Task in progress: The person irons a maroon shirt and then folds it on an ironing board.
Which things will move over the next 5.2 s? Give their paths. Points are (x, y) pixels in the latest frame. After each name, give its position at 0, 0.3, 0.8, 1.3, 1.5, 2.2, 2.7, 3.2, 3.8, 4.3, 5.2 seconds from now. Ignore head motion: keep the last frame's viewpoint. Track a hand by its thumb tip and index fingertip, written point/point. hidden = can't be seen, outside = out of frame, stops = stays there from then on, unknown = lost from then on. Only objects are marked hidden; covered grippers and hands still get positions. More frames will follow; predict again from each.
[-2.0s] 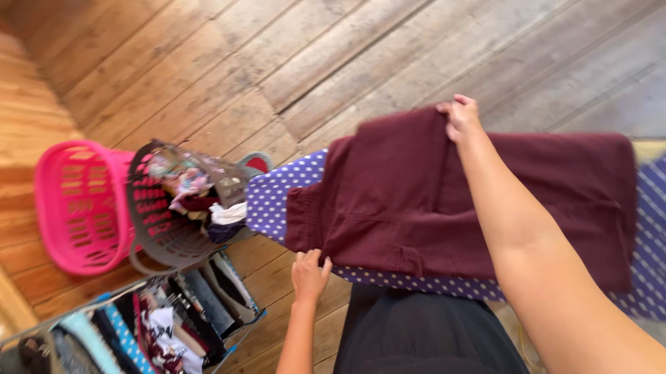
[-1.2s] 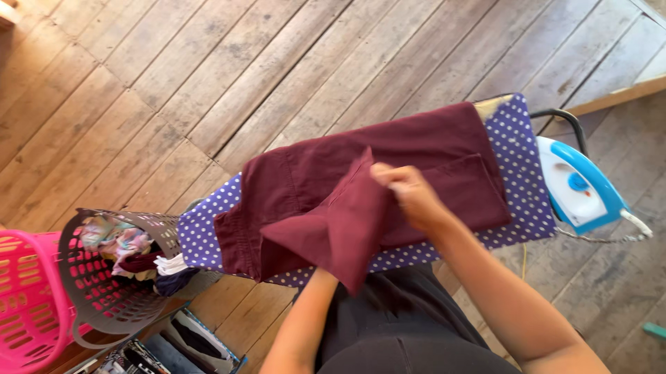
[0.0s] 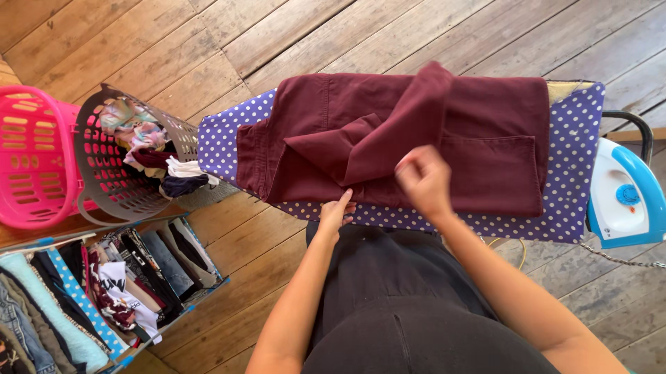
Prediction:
maroon button-up shirt: (395, 143) (401, 143) (400, 143) (400, 144) (403, 141) (405, 136) (394, 147) (403, 147) (401, 147) (401, 142) (414, 141)
left hand: (349, 191)/(352, 203) (354, 187)/(358, 201) (354, 184)/(353, 196) (352, 187)/(347, 201) (352, 187)/(351, 202) (342, 198)/(346, 211) (309, 182)/(326, 186) (264, 194)/(300, 180) (281, 180)/(290, 180) (279, 181)/(284, 181) (396, 173)/(398, 151)
right hand: (404, 164)/(408, 161) (362, 205)/(357, 206) (370, 193)/(366, 193) (369, 204)/(373, 204) (366, 194)/(370, 191) (461, 105)/(476, 102) (462, 103)/(462, 91) (594, 212)/(565, 196) (561, 180)/(562, 172) (550, 190)/(560, 180) (417, 180)/(423, 157)

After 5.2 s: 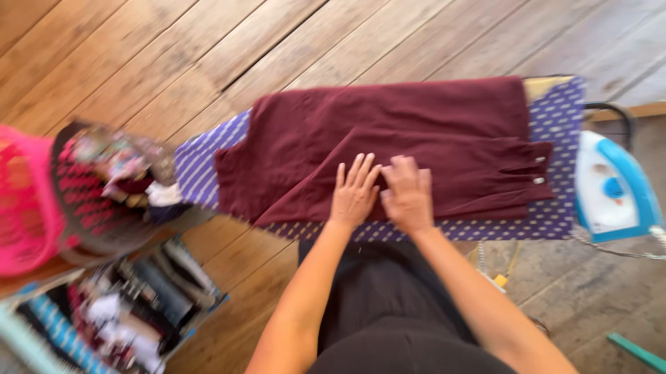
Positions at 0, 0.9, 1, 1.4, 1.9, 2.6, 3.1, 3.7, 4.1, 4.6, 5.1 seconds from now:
maroon button-up shirt: (383, 151) (368, 158) (368, 163) (379, 180) (388, 180) (394, 168) (367, 208) (369, 219) (376, 220) (372, 231) (372, 226)
left hand: (371, 185)/(369, 163) (257, 216)/(282, 191) (256, 219)/(280, 193) (254, 260)/(283, 235) (230, 175)/(222, 170) (259, 88)/(261, 95) (212, 229)/(220, 227) (246, 243)/(247, 243) (272, 247)/(269, 239) (387, 209)/(380, 192) (467, 201)/(453, 185)
right hand: (393, 189)/(394, 165) (462, 220)/(469, 177) (480, 209)/(475, 177) (499, 238)/(480, 214) (512, 151)/(518, 140) (524, 71)/(525, 57) (523, 204)/(519, 197) (493, 235)/(495, 228) (486, 191)/(498, 171) (498, 175)/(503, 173) (520, 173)/(522, 176)

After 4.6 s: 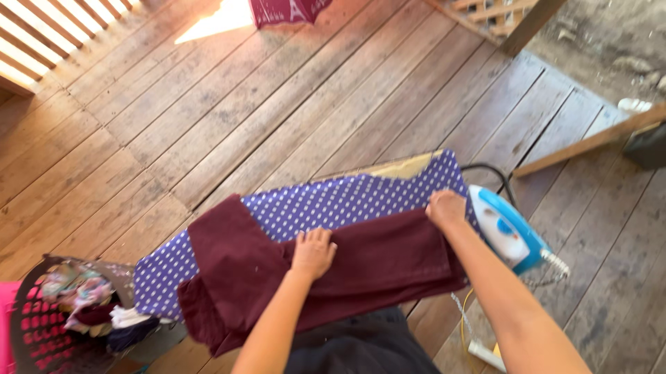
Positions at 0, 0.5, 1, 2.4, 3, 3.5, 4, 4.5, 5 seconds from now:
maroon button-up shirt: (328, 270) (325, 263) (333, 248) (340, 246) (330, 242) (306, 252) (314, 290) (342, 304) (347, 262)
left hand: (334, 244)/(327, 230) (404, 226)/(393, 216) (435, 221)/(446, 222) (296, 312)/(292, 294) (228, 290)/(220, 280) (220, 270)/(237, 261) outside/(342, 328) (313, 292)/(317, 284) (263, 258)/(254, 261)
right hand: (433, 203)/(438, 201) (443, 195)/(448, 198) (450, 237)/(451, 240) (400, 208)/(407, 184) (264, 189)/(268, 186) (276, 270)/(271, 269) outside/(357, 367) outside (472, 235)/(473, 223)

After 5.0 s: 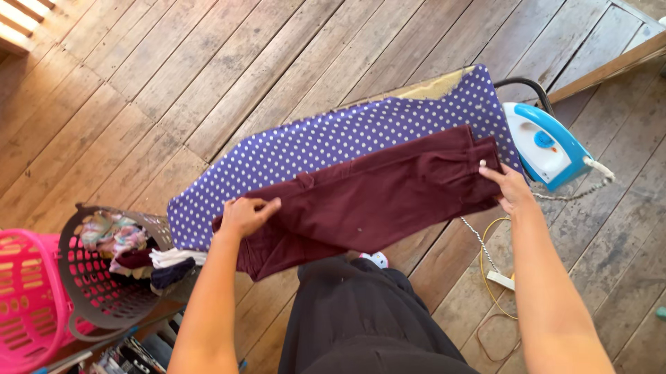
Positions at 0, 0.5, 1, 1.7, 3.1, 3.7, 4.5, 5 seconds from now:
maroon button-up shirt: (359, 205) (372, 192) (365, 184) (353, 207) (283, 229) (288, 219) (293, 239) (275, 186)
left hand: (275, 206)/(266, 211) (260, 198)/(257, 196) (279, 193)/(276, 179) (311, 229)/(280, 206) (259, 261)/(255, 256) (274, 215)/(260, 197) (272, 220)/(279, 212) (264, 231)/(275, 227)
right hand: (483, 170)/(483, 159) (499, 141)/(504, 141) (476, 131)/(494, 117) (463, 187)/(503, 180) (310, 234)/(296, 211) (317, 185)/(312, 157) (311, 270)/(294, 254) (337, 219)/(326, 213)

